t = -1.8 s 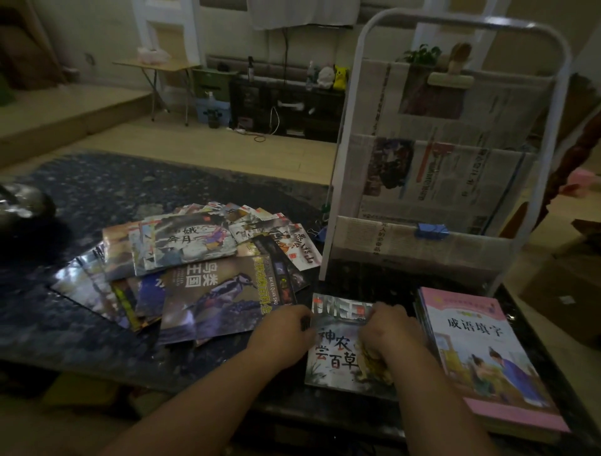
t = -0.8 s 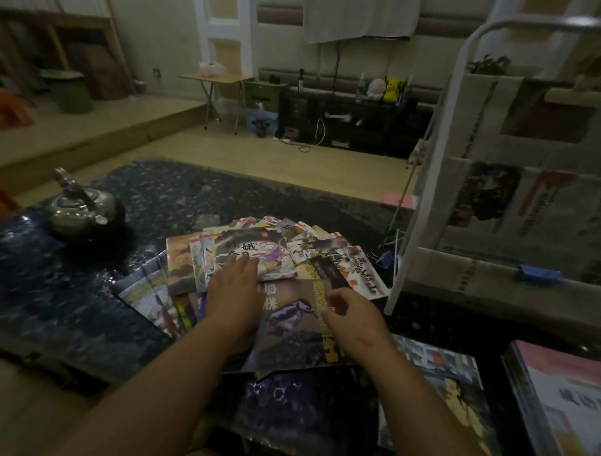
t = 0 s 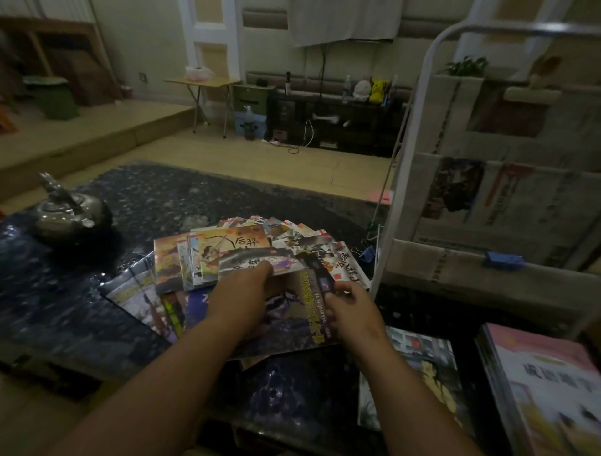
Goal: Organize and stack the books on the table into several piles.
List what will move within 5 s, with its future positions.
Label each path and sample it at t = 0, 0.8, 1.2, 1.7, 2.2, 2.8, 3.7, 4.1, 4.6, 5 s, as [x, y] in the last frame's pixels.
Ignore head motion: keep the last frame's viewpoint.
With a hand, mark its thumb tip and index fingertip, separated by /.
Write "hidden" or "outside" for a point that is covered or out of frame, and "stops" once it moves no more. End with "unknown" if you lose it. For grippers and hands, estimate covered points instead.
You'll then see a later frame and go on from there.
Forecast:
gray moon goddess picture book (嫦娥奔月): [261, 264] [389, 323] [426, 356] [427, 381] [427, 386] [424, 385] [419, 383] stops
yellow archer picture book (后羿射日): [230, 244] [230, 244] [230, 244] [230, 244] [230, 244] [230, 244] [236, 249] [235, 255] [280, 262] [339, 290]
left hand: [257, 286]/[268, 271] [343, 325]/[369, 312] [358, 352]/[362, 342] [373, 372]/[370, 351] [378, 363]/[373, 341] [362, 380]/[374, 362] [253, 288]/[245, 266] [248, 284]/[251, 268] [261, 280]/[265, 272] [319, 288]/[327, 288]
right hand: [327, 293]/[329, 286] [432, 339]/[419, 311] [485, 368]/[458, 334] [445, 378]/[450, 381] [434, 392]/[438, 363] [432, 400]/[448, 389] [323, 307]/[322, 294] [317, 312]/[319, 299] [339, 292]/[339, 284] [383, 277]/[380, 277]

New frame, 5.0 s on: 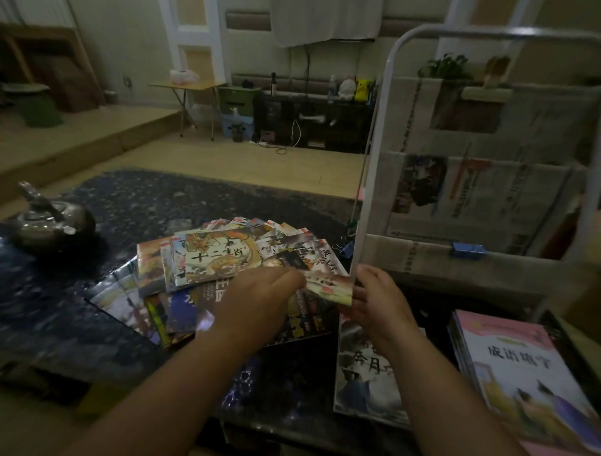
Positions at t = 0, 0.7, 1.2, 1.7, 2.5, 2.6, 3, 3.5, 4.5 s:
yellow archer picture book (后羿射日): [315, 285] [378, 328] [387, 365] [386, 370] [382, 371] stops
zodiac animals picture book (十二生肖): [219, 254] [219, 254] [219, 254] [219, 254] [219, 254] [219, 254] [223, 250] [224, 256] [338, 299]
left hand: [289, 283]/[298, 282] [331, 331]/[331, 318] [343, 355]/[349, 344] [345, 350]/[345, 324] [320, 317]/[319, 301] [299, 305]/[298, 278] [238, 286]/[230, 251] [231, 278]/[232, 276] [314, 318]/[347, 289]
right hand: [354, 270]/[351, 270] [420, 323]/[410, 300] [414, 361]/[414, 328] [414, 363]/[413, 335] [370, 326]/[372, 313] [364, 318]/[361, 304] [325, 303]/[319, 292] [316, 304]/[315, 295] [370, 294]/[371, 287]

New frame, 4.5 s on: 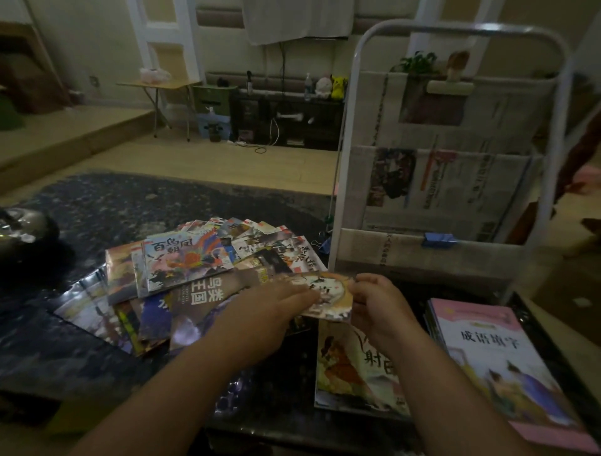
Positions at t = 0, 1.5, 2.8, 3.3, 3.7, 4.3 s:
zodiac animals picture book (十二生肖): [315, 294] [369, 358] [368, 363] [358, 364] stops
colorful phoenix picture book (百鸟朝凤): [188, 257] [188, 257] [188, 257] [189, 255] [182, 258] [228, 266]
left hand: [291, 315]/[322, 284] [322, 346]/[326, 325] [322, 339]/[327, 319] [226, 282]/[220, 254] [198, 308]/[196, 260] [237, 286]/[241, 261]
right hand: [346, 287]/[348, 280] [395, 343]/[403, 336] [386, 336]/[389, 322] [317, 306]/[320, 292] [299, 308]/[306, 296] [307, 303]/[310, 293]

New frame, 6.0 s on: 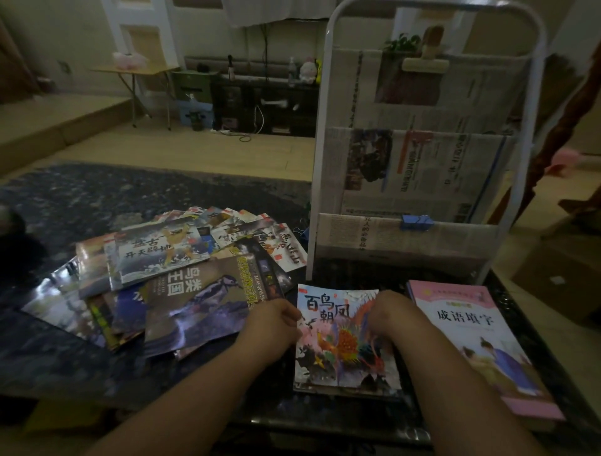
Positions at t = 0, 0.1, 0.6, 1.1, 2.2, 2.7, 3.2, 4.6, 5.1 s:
giant and waves picture book (盘古开天辟地): [161, 248] [161, 248] [161, 248] [161, 248] [160, 254] [184, 264] [271, 280] [346, 339] [347, 345]
left hand: [299, 331]/[301, 318] [301, 331]/[303, 318] [300, 331]/[304, 308] [300, 328]/[302, 302] [187, 275]/[169, 249] [203, 277]/[204, 257] [267, 301]/[281, 263] [301, 330]/[306, 311] [303, 334]/[309, 311]
right hand: [363, 322]/[364, 320] [366, 330]/[371, 327] [363, 329]/[367, 325] [356, 330]/[365, 317] [266, 291]/[269, 275] [273, 289]/[277, 275] [316, 267]/[312, 266] [373, 322]/[376, 314] [375, 330]/[380, 318]

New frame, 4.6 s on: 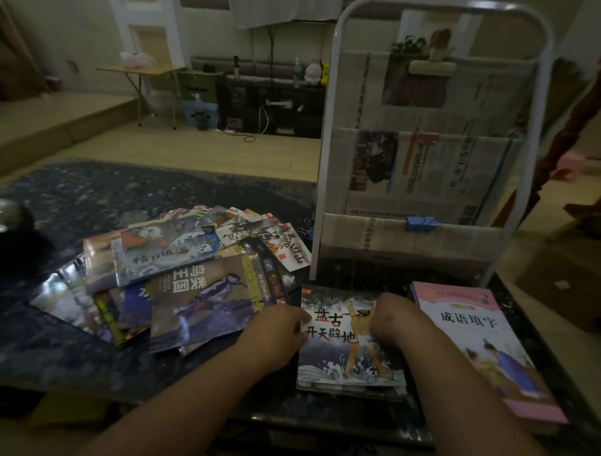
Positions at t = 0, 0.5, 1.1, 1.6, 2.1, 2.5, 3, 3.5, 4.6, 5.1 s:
giant and waves picture book (盘古开天辟地): [349, 338] [350, 345] [351, 344] [344, 349] [344, 349] [344, 349] [344, 349] [344, 349] hidden hidden
blue-gray sea picture book (精卫填海): [167, 244] [167, 244] [167, 244] [167, 244] [166, 252] [194, 258] [299, 287] [339, 297] [351, 342] [351, 342]
left hand: [305, 328]/[310, 310] [307, 333]/[313, 310] [307, 336]/[312, 306] [228, 275]/[223, 253] [187, 274]/[181, 242] [202, 271]/[209, 254] [281, 317]/[298, 286] [297, 280]/[302, 283] [305, 330]/[307, 317] [301, 333]/[311, 307]
right hand: [376, 322]/[379, 314] [378, 330]/[383, 318] [374, 337]/[376, 315] [299, 290]/[302, 276] [267, 293]/[269, 281] [276, 285]/[279, 276] [327, 274]/[325, 272] [379, 294]/[369, 278] [373, 350]/[380, 351] [374, 350]/[380, 347]

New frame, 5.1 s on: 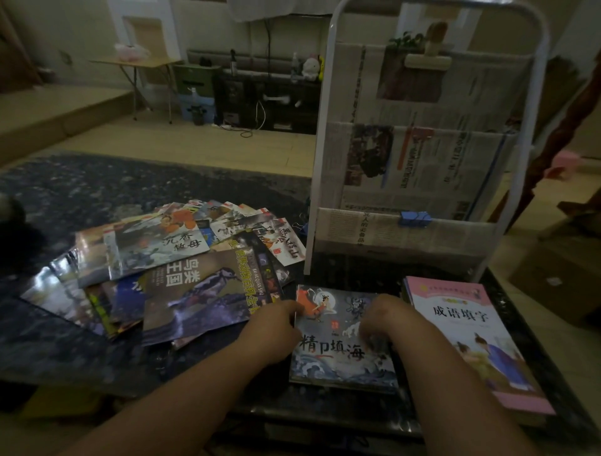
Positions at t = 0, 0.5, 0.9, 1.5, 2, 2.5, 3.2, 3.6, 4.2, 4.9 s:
blue-gray sea picture book (精卫填海): [344, 336] [344, 336] [332, 341] [332, 341] [332, 341] [332, 341] [332, 341] hidden hidden hidden
picture book with orange figure (沉香救母): [159, 240] [159, 240] [159, 240] [159, 247] [221, 245] [304, 288] [345, 325] [344, 333] [343, 336] [341, 338]
left hand: [294, 326]/[305, 301] [295, 308]/[295, 289] [221, 269]/[218, 256] [186, 266]/[172, 252] [228, 264]/[228, 261] [298, 293]/[297, 284] [302, 309]/[302, 293] [298, 318]/[302, 306] [300, 315]/[302, 295] [267, 281]/[270, 278]
right hand: [366, 344]/[372, 340] [354, 318]/[361, 305] [288, 280]/[295, 264] [252, 285]/[260, 261] [283, 256]/[281, 258] [341, 288]/[327, 265] [378, 309]/[373, 308] [372, 320]/[375, 321] [365, 325]/[370, 320] [328, 294]/[324, 280]

